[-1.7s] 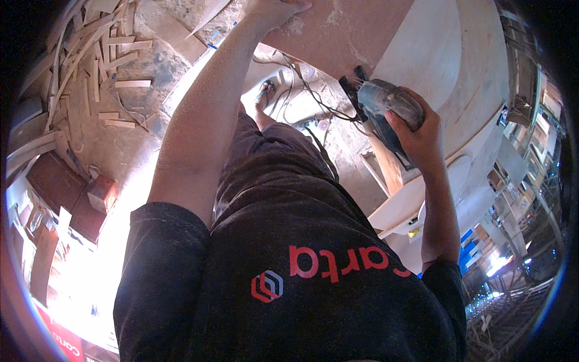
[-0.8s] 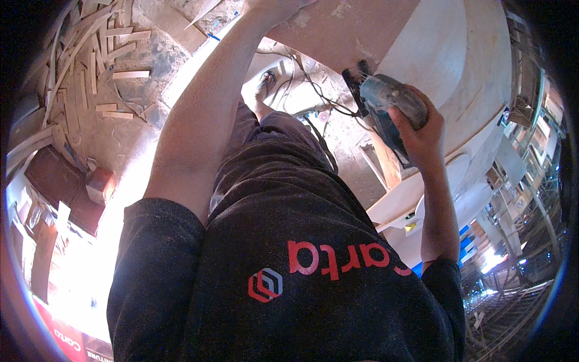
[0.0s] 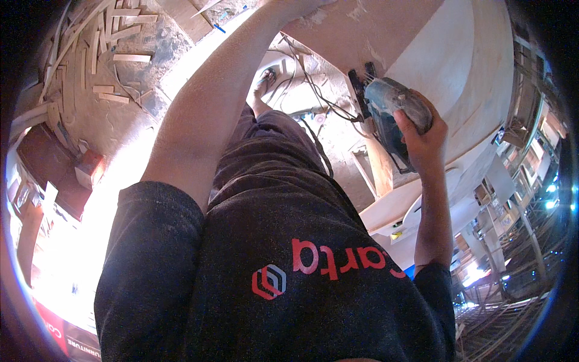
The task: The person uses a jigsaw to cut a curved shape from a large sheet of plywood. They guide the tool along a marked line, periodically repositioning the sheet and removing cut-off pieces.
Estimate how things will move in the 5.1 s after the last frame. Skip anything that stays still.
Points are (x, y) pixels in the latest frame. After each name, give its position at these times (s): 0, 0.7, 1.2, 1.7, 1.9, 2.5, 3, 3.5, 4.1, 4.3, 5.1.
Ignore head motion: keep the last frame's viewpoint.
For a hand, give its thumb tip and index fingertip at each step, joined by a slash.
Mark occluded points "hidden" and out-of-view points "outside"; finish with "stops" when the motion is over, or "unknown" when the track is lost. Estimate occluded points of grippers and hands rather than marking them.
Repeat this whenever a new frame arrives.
teal and grey corded jigsaw: (393, 111) (393, 108) (394, 106) (395, 104) (394, 103) (397, 112) (400, 108) (391, 90) (393, 92) (392, 91) (395, 87)
left hand: outside outside (336, 0)/outside (335, 1)/outside (335, 1)/outside (327, 24)/(291, 9) (316, 21)/(284, 12) (300, 13)/outside (303, 24)/(269, 9) stops
right hand: (396, 112)/(408, 95) (398, 108)/(409, 92) (398, 105)/(408, 91) (399, 102)/(411, 88) (398, 102)/(410, 89) (402, 117)/(411, 97) (400, 110)/(409, 87) (391, 91)/(400, 69) (395, 95)/(406, 71) (394, 94)/(405, 71) (398, 88)/(408, 67)

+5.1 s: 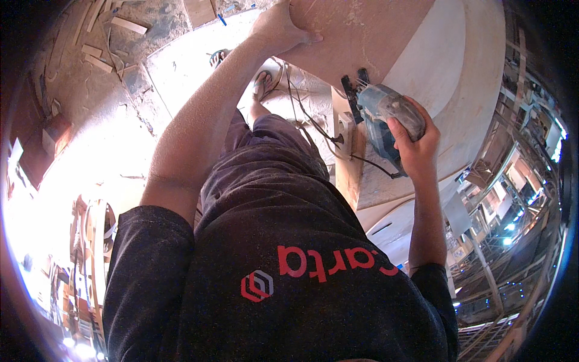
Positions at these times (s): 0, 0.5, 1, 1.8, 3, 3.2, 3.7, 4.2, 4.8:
teal and grey corded jigsaw: (387, 117) (391, 113) (394, 114) (416, 129) (388, 115) stops
left hand: (316, 36)/(291, 11) (322, 37)/(295, 11) (322, 34)/(295, 11) (362, 5)/outside (324, 18)/(310, 18) (320, 30)/(295, 13) (319, 33)/(291, 17) (322, 34)/(292, 15) (320, 29)/(291, 18)
right hand: (390, 119)/(402, 101) (394, 116)/(406, 98) (399, 120)/(407, 102) (443, 129)/(443, 103) (394, 115)/(403, 93) (388, 115)/(400, 95) stops

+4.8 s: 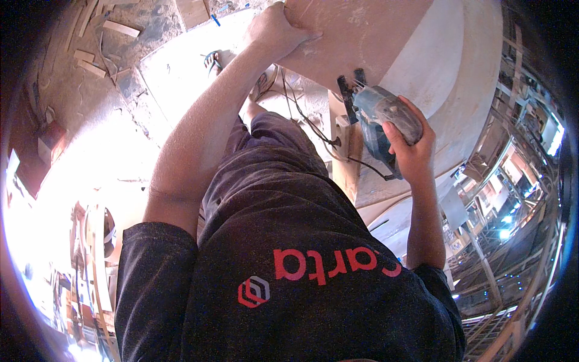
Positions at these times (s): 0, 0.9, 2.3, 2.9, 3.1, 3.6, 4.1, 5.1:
teal and grey corded jigsaw: (384, 119) (385, 121) (380, 128) (374, 126) (373, 123) (364, 126) (366, 125) (380, 122)
left hand: (317, 35)/(288, 22) (318, 34)/(290, 24) (311, 22)/(285, 2) (297, 17)/outside (292, 13)/outside (291, 8)/outside (293, 7)/outside (397, 53)/(404, 24)
right hand: (386, 124)/(397, 101) (389, 126)/(401, 101) (381, 151)/(403, 117) (372, 159)/(400, 118) (369, 155)/(397, 113) (361, 163)/(383, 120) (366, 161)/(385, 119) (379, 145)/(398, 109)

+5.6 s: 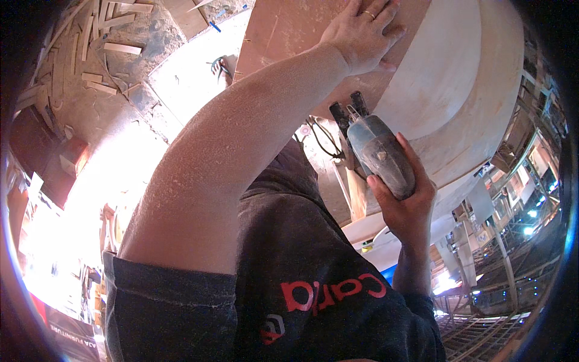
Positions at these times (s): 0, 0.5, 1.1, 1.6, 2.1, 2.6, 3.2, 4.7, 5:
teal and grey corded jigsaw: (376, 150) (392, 159) (401, 164) (465, 221) (434, 208) (387, 219) (312, 196) (302, 215) (296, 209)
right hand: (373, 177)/(398, 133) (393, 189)/(416, 143) (400, 194)/(421, 147) (475, 256)/(491, 214) (435, 254)/(456, 212) (357, 247)/(409, 240) (292, 242)/(296, 267) (274, 204)/(268, 175) (269, 206)/(263, 171)

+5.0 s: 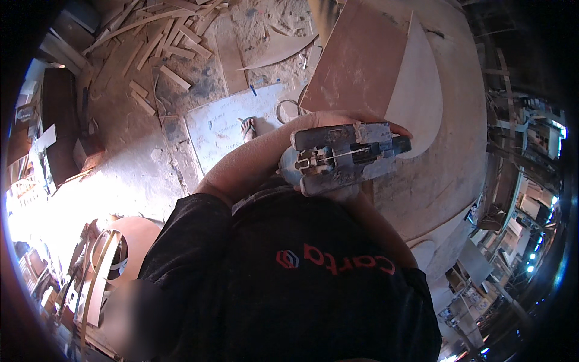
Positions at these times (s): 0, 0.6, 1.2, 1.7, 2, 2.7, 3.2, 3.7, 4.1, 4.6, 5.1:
teal and grey corded jigsaw: (338, 158) (341, 143) (343, 147) (347, 142) (356, 148) (232, 307) (143, 307) (106, 273) (87, 256) (69, 250) (65, 242)
left hand: (374, 147)/(401, 138) (363, 135)/(380, 114) (373, 115)/(386, 109) (367, 114)/(382, 116) (373, 118)/(383, 138) (249, 284)/(250, 276) (181, 314)/(175, 302) (122, 294)/(126, 284) (93, 272)/(97, 272) (70, 264)/(75, 268) (61, 252)/(66, 257)
right hand: (305, 189)/(303, 162) (323, 177)/(313, 179) (324, 181)/(316, 178) (325, 180)/(321, 177) (317, 178)/(351, 175) (207, 323)/(225, 321) (116, 308)/(128, 308) (90, 260)/(95, 260) (78, 238)/(82, 238) (70, 239)/(71, 238) (65, 232)/(69, 232)

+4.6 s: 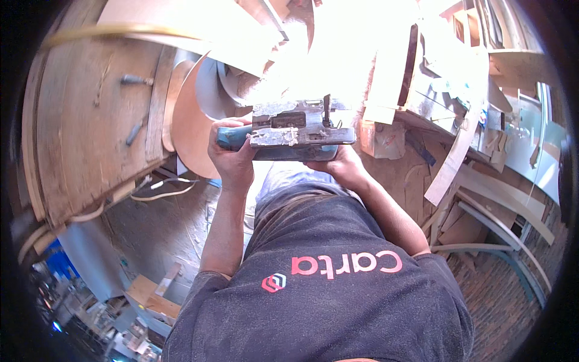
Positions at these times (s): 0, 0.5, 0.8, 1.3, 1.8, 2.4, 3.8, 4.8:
teal and grey corded jigsaw: (291, 133) (326, 71) (339, 84) (333, 108) (331, 107) (327, 104) (319, 104) (310, 65)
left hand: (257, 137)/(240, 131) (318, 54)/(291, 51) (331, 71)/(310, 68) (330, 99)/(314, 90) (330, 95)/(311, 86) (320, 99)/(305, 88) (311, 101)/(296, 93) (275, 62)/(279, 71)
right hand: (309, 163)/(308, 147) (339, 103)/(329, 92) (347, 109)/(337, 98) (344, 125)/(335, 115) (338, 121)/(332, 115) (338, 115)/(330, 107) (339, 122)/(327, 108) (338, 60)/(333, 61)

